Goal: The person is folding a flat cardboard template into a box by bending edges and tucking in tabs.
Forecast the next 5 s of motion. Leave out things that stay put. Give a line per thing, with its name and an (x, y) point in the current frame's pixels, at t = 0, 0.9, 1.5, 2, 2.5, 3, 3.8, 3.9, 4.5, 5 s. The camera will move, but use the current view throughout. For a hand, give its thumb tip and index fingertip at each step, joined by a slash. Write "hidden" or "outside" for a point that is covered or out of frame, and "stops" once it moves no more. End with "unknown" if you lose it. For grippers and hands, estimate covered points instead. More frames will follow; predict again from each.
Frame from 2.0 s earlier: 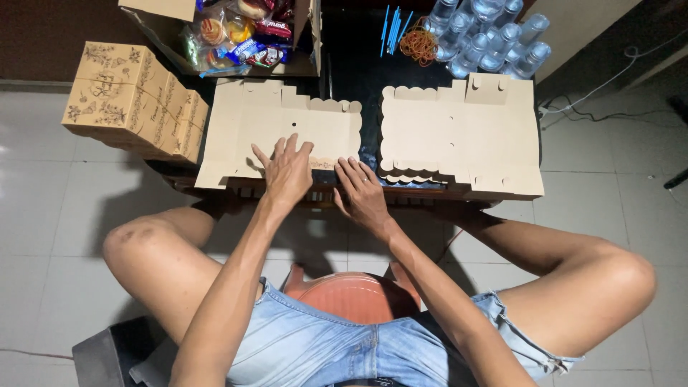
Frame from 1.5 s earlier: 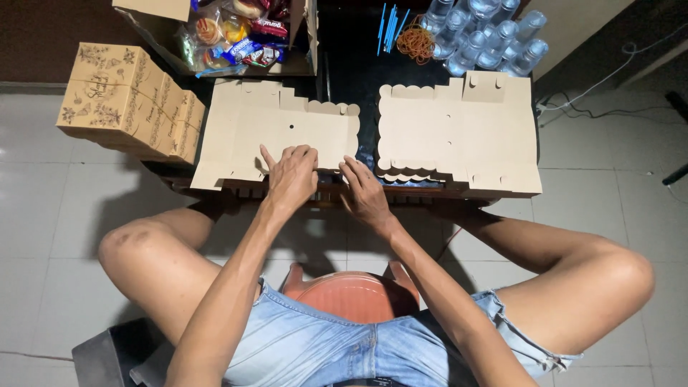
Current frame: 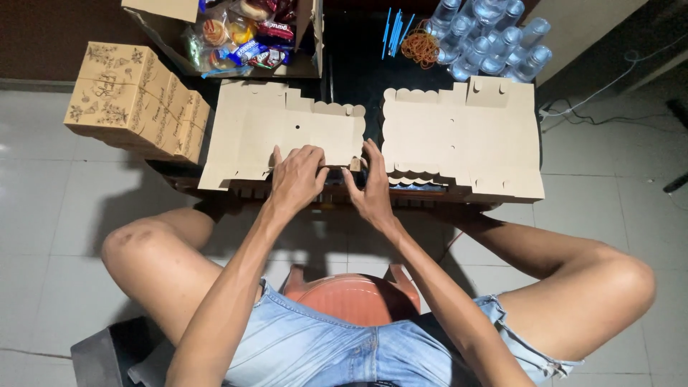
brown cardboard box template: (288, 137) (290, 139) (291, 122) (293, 130) (315, 141) (338, 155) (315, 147) (314, 147) (305, 134) (303, 132)
left hand: (326, 171)/(320, 169) (314, 129)/(310, 137) (294, 119)/(299, 125) (307, 118)/(308, 126) (292, 96)/(292, 94) (353, 182)/(346, 118) (343, 201)/(347, 135) (342, 199)/(342, 132) (337, 167)/(330, 136) (306, 183)/(319, 164)
right hand: (345, 171)/(362, 142) (306, 225)/(336, 139) (297, 219)/(349, 157) (324, 191)/(327, 182) (385, 139)/(396, 131) (419, 133)/(430, 120) (399, 141)/(418, 112) (386, 144)/(393, 120) (336, 199)/(334, 162) (334, 202)/(334, 173)

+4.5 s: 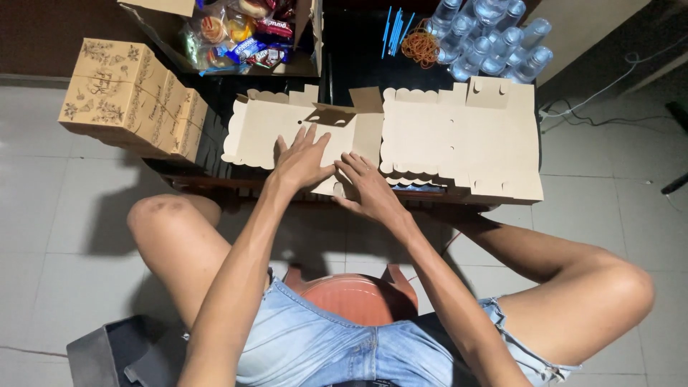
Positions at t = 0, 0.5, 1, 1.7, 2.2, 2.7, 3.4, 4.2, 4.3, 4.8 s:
left hand: (336, 167)/(329, 136) (305, 183)/(318, 164) (317, 177)/(312, 166) (322, 167)/(318, 131) (337, 166)/(332, 147) (344, 164)/(333, 144) (329, 156)/(322, 136) (315, 198)/(299, 140) (299, 195)/(296, 140) (295, 157)/(289, 136)
right hand: (334, 200)/(333, 162) (333, 202)/(333, 173) (363, 187)/(349, 157) (354, 166)/(353, 162) (345, 176)/(346, 166) (343, 182)/(344, 166) (346, 181)/(346, 168) (351, 177)/(352, 164) (350, 176)/(352, 164) (331, 191)/(328, 166)

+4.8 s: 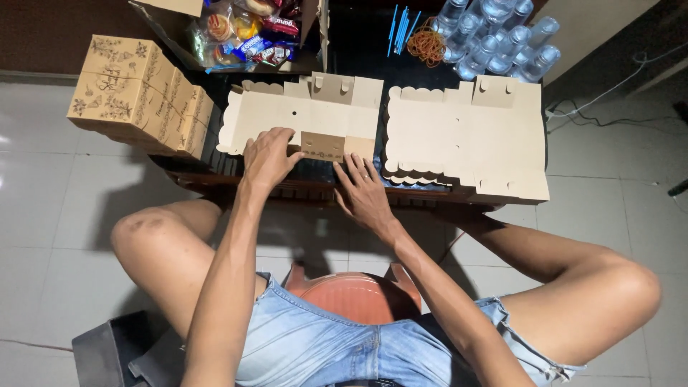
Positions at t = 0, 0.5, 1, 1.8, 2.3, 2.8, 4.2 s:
brown cardboard box template: (301, 123) (306, 122) (305, 122) (305, 122) (303, 123) (302, 125) (359, 128)
left hand: (300, 155)/(294, 133) (305, 153)/(283, 124) (284, 150)/(252, 118) (267, 143)/(232, 122) (258, 150)/(230, 137) (258, 152)/(232, 141) (308, 170)/(299, 140)
right hand: (335, 188)/(333, 163) (330, 191)/(335, 157) (333, 193)/(334, 157) (333, 196)/(334, 157) (360, 163)/(368, 128) (362, 168)/(357, 135) (396, 150)/(403, 125)

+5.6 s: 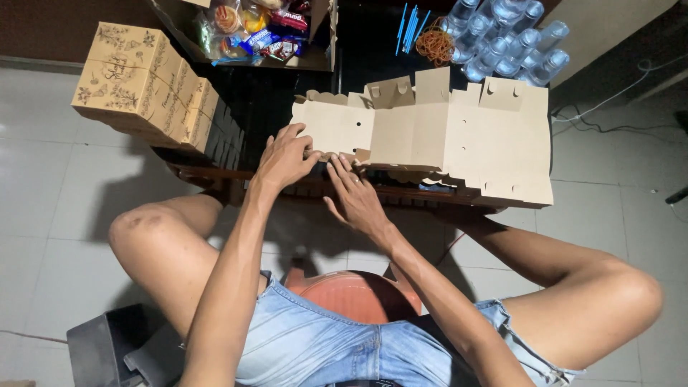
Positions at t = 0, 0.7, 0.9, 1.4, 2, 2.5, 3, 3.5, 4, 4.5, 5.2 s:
brown cardboard box template: (368, 129) (362, 129) (363, 129) (362, 129) (361, 129) (360, 130) (358, 129) (367, 135) (334, 139) (332, 123) (331, 127)
left hand: (319, 154)/(307, 159) (327, 159)/(313, 134) (317, 160)/(301, 127) (311, 164)/(289, 130) (297, 153)/(278, 124) (291, 154)/(277, 121) (306, 139)/(286, 133) (295, 142)/(292, 137) (286, 100)/(288, 89) (314, 85)/(324, 78) (310, 84)/(322, 76)
right hand: (323, 196)/(326, 163) (324, 199)/(330, 162) (327, 198)/(331, 163) (327, 199)/(331, 164) (327, 198)/(331, 163) (328, 198)/(331, 163) (328, 184)/(329, 148) (423, 133)/(432, 118) (395, 163)/(389, 148) (338, 190)/(341, 155) (351, 174)/(339, 170)

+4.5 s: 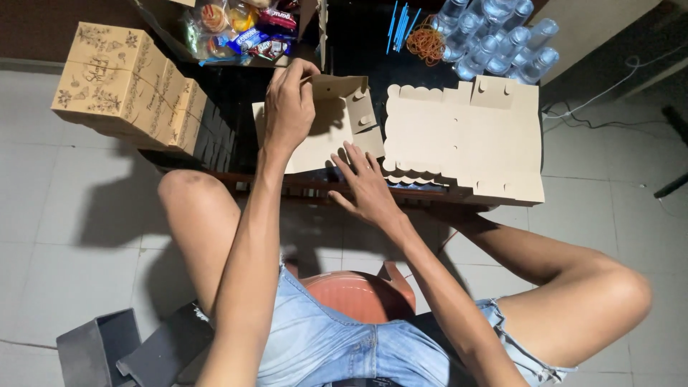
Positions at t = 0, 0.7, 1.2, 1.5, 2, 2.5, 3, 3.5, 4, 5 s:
left hand: (302, 86)/(313, 79) (298, 85)/(310, 77) (298, 102)/(286, 99) (280, 143)/(250, 122) (294, 170)/(285, 128) (299, 132)/(284, 120) (295, 152)/(284, 143) (299, 161)/(299, 163) stops
right hand: (329, 191)/(332, 156) (343, 175)/(330, 171) (347, 185)/(344, 175) (330, 197)/(326, 170) (317, 201)/(315, 177) (302, 187)/(303, 175) (306, 175)/(299, 155) (313, 176)/(305, 160) stops

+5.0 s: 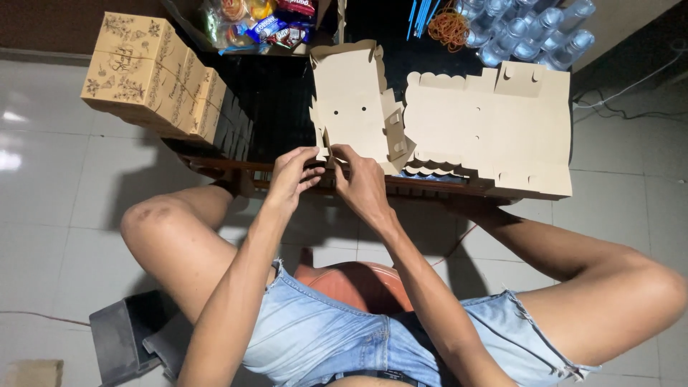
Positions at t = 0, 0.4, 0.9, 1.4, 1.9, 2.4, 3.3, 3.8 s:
brown cardboard box template: (353, 109) (353, 108) (352, 109) (353, 109) (351, 109) (352, 110) (336, 111) (335, 112)
left hand: (318, 150)/(320, 151) (326, 153)/(325, 156) (325, 152)/(323, 154) (321, 151)/(322, 154) (321, 153)/(322, 154) (328, 150)/(324, 154) (373, 175)/(370, 158) (358, 171)/(353, 172)
right hand: (336, 166)/(329, 149) (336, 168)/(328, 151) (336, 169)/(328, 149) (336, 170)/(330, 154) (330, 175)/(325, 156) (328, 179)/(325, 160) (380, 168)/(372, 157) (384, 166)/(376, 159)

